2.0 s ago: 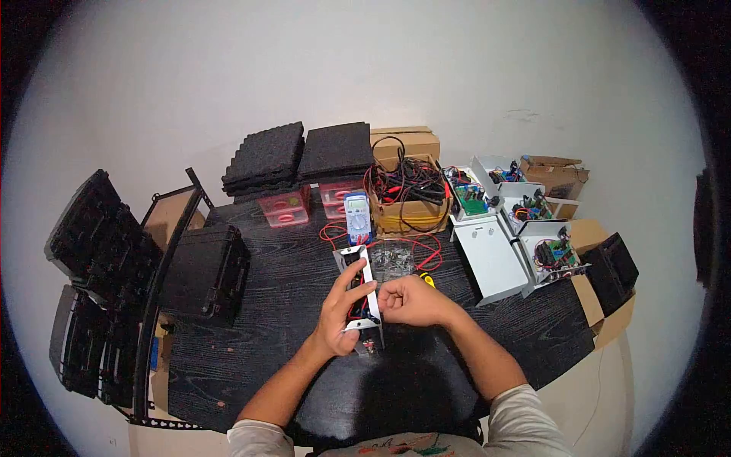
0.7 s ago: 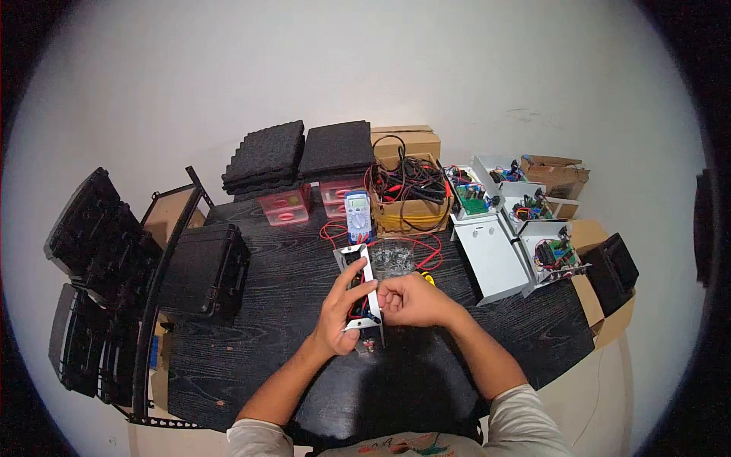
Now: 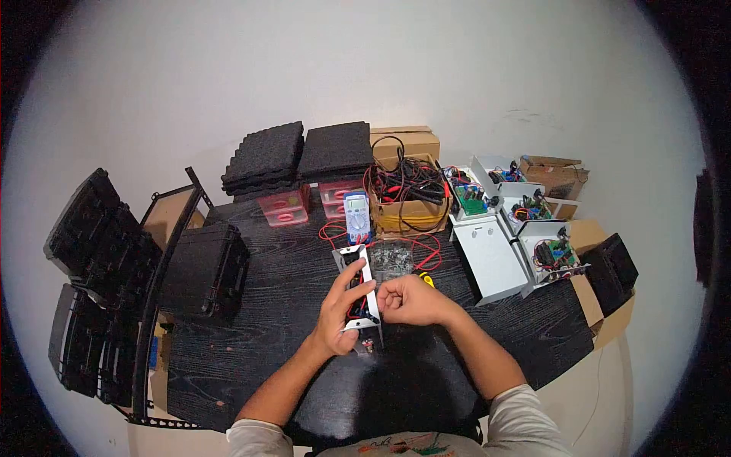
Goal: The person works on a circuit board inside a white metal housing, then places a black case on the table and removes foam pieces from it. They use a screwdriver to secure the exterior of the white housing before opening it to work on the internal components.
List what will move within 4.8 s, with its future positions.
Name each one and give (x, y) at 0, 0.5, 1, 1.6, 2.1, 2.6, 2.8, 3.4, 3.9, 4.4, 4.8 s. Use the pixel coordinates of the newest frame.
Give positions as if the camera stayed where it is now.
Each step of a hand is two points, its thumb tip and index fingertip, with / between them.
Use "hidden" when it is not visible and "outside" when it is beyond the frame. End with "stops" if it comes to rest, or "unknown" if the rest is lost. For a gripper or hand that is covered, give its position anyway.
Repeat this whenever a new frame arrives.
open white metal housing with circuit board: (361, 292) (360, 292) (360, 292) (360, 292) (377, 289) (381, 302) (373, 314) (372, 323) stops
left hand: (358, 329)/(372, 280) (359, 329)/(372, 281) (358, 330)/(371, 280) (355, 330)/(370, 281) (383, 334)/(351, 251) (375, 340)/(361, 259) (369, 346)/(371, 272) (376, 351)/(377, 284) (372, 317)/(367, 283) (358, 311)/(363, 301) (358, 311)/(363, 301)
right hand: (381, 313)/(382, 311) (381, 313)/(382, 307) (378, 304)/(377, 296) (401, 252)/(405, 235) (398, 259)/(393, 245) (407, 255)/(405, 244) (396, 272)/(397, 262) (386, 308)/(385, 305) (380, 304)/(380, 300) (384, 310)/(382, 304) (384, 312)/(378, 305)

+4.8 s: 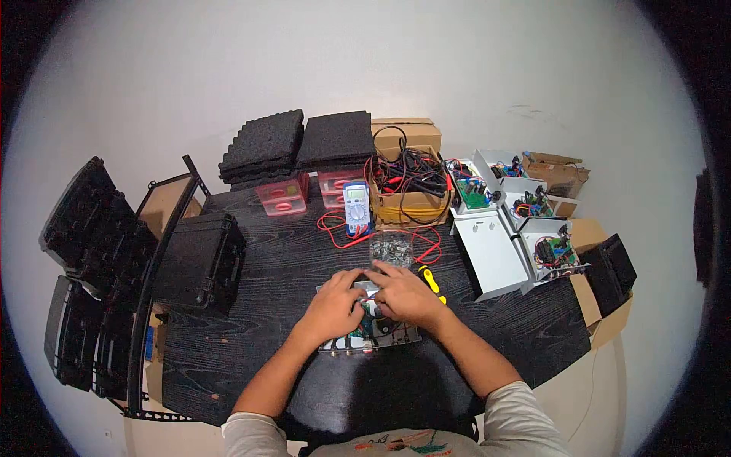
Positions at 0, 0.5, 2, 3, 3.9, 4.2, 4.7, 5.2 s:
small metal screw: hidden hidden hidden (376, 299) (401, 250) hidden hidden hidden
left hand: (357, 305)/(362, 294) (357, 306)/(362, 295) (357, 306)/(362, 296) (375, 309)/(377, 301) (369, 304)/(364, 283) (364, 303)/(361, 281) (346, 291)/(348, 280) (307, 262)/(321, 270)
right hand: (383, 306)/(377, 299) (394, 262)/(393, 256) (387, 320)/(390, 317) (379, 305)/(382, 298) (407, 255)/(404, 250) (409, 252)/(408, 246) (393, 267)/(398, 251) (387, 351)/(355, 295)

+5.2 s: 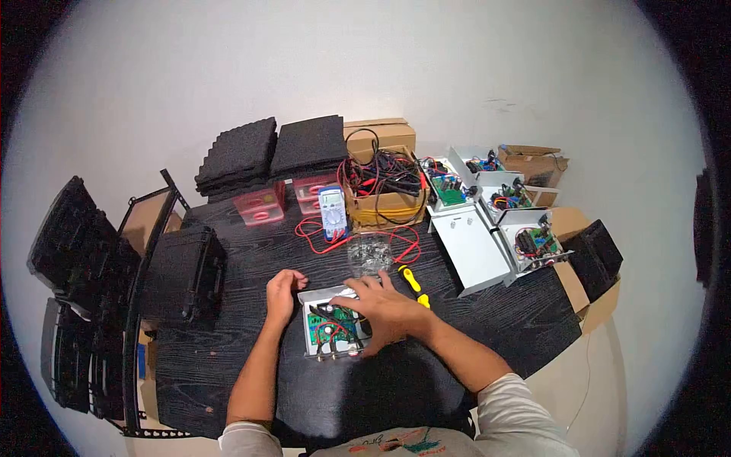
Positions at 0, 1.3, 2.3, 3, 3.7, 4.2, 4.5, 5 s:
open white metal housing with circuit board: (348, 321) (463, 244) (473, 240) stops
black hard plastic case: (183, 275) (183, 275) (182, 278) (243, 302) (294, 331) (290, 333) (291, 335) (287, 288)
left hand: (286, 269)/(301, 277) (293, 271)/(303, 278) (245, 275)/(223, 272) (276, 371)/(262, 371) (314, 397)/(307, 386) (274, 396)/(251, 378) (245, 395)/(231, 357) (193, 206)/(188, 185)
right hand: (372, 353)/(335, 300) (460, 245)/(487, 226) (370, 356)/(365, 346) (367, 356)/(360, 338) (329, 382)/(307, 365) (340, 403)/(309, 367) (373, 363)/(366, 315) (370, 357)/(356, 321)

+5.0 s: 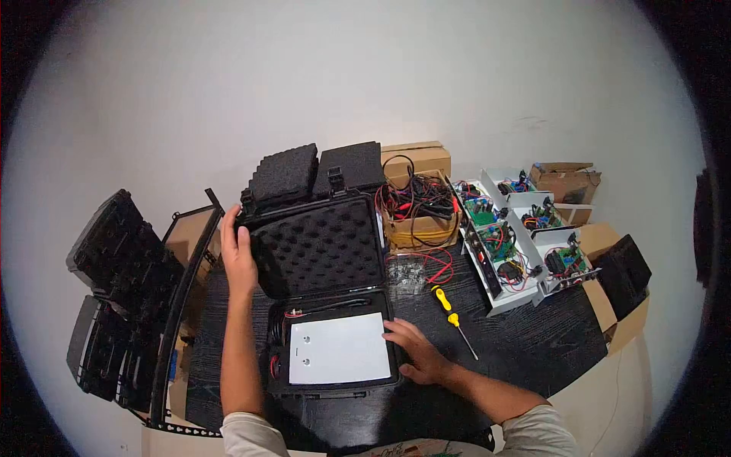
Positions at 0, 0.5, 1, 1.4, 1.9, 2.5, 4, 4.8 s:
black hard plastic case: (326, 299) (333, 297) (328, 298) (330, 289) (334, 286) (339, 285) (334, 289) (340, 286)
black egg-crate foam sheet: (316, 249) (321, 245) (254, 161) (265, 146) (279, 165) (279, 171) stops
left hand: (242, 226)/(237, 206) (265, 248)/(257, 239) (210, 185)/(204, 180) (233, 156)/(227, 152) (245, 170)/(242, 168) (305, 271)/(298, 268) (322, 318)/(311, 311) (321, 319)/(311, 311)

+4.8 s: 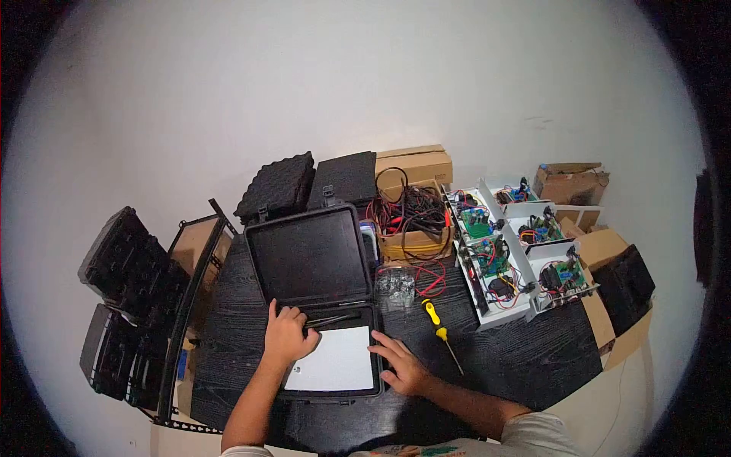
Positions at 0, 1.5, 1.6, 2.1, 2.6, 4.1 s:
black hard plastic case: (321, 306) (314, 306) (318, 305) (320, 305) (320, 305) (302, 309)
folded black and red cable bundle with metal plugs: (329, 320) (405, 211) (417, 179) (407, 192) (406, 206) hidden
coiled black cable: (270, 339) (270, 339) (270, 339) (270, 339) (270, 339) (379, 173)
left hand: (311, 331)/(303, 323) (285, 336)/(267, 315) (283, 341)/(265, 324) (277, 347)/(259, 339) (276, 345)/(262, 338) (327, 356)/(328, 316)
right hand: (379, 373)/(372, 346) (386, 210)/(393, 216) (404, 165)/(410, 178) (401, 170)/(410, 172) (393, 207)/(397, 201) (377, 146)/(371, 165)

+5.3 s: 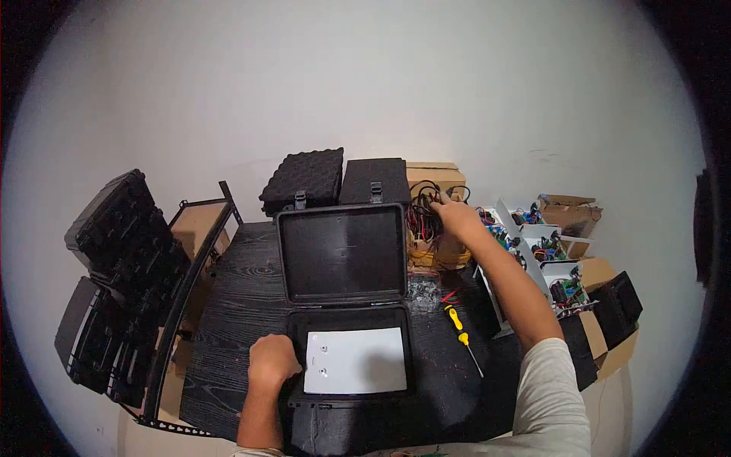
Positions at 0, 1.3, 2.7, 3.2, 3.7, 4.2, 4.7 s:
closed white metal housing: (355, 361) (355, 361) (355, 361) (354, 362) (352, 357) (450, 325) (487, 397)
left hand: (293, 369)/(283, 357) (359, 335)/(356, 318) (312, 311)/(312, 302) (314, 305)/(323, 304) (303, 303)/(324, 307) (321, 309)/(324, 309) (326, 313)/(324, 308)
right hand: (442, 223)/(437, 205) (449, 160)/(443, 168) (383, 225)/(384, 217) (321, 355)/(335, 337) (327, 343)/(333, 322) (464, 300)/(450, 262) (479, 384)/(471, 359)

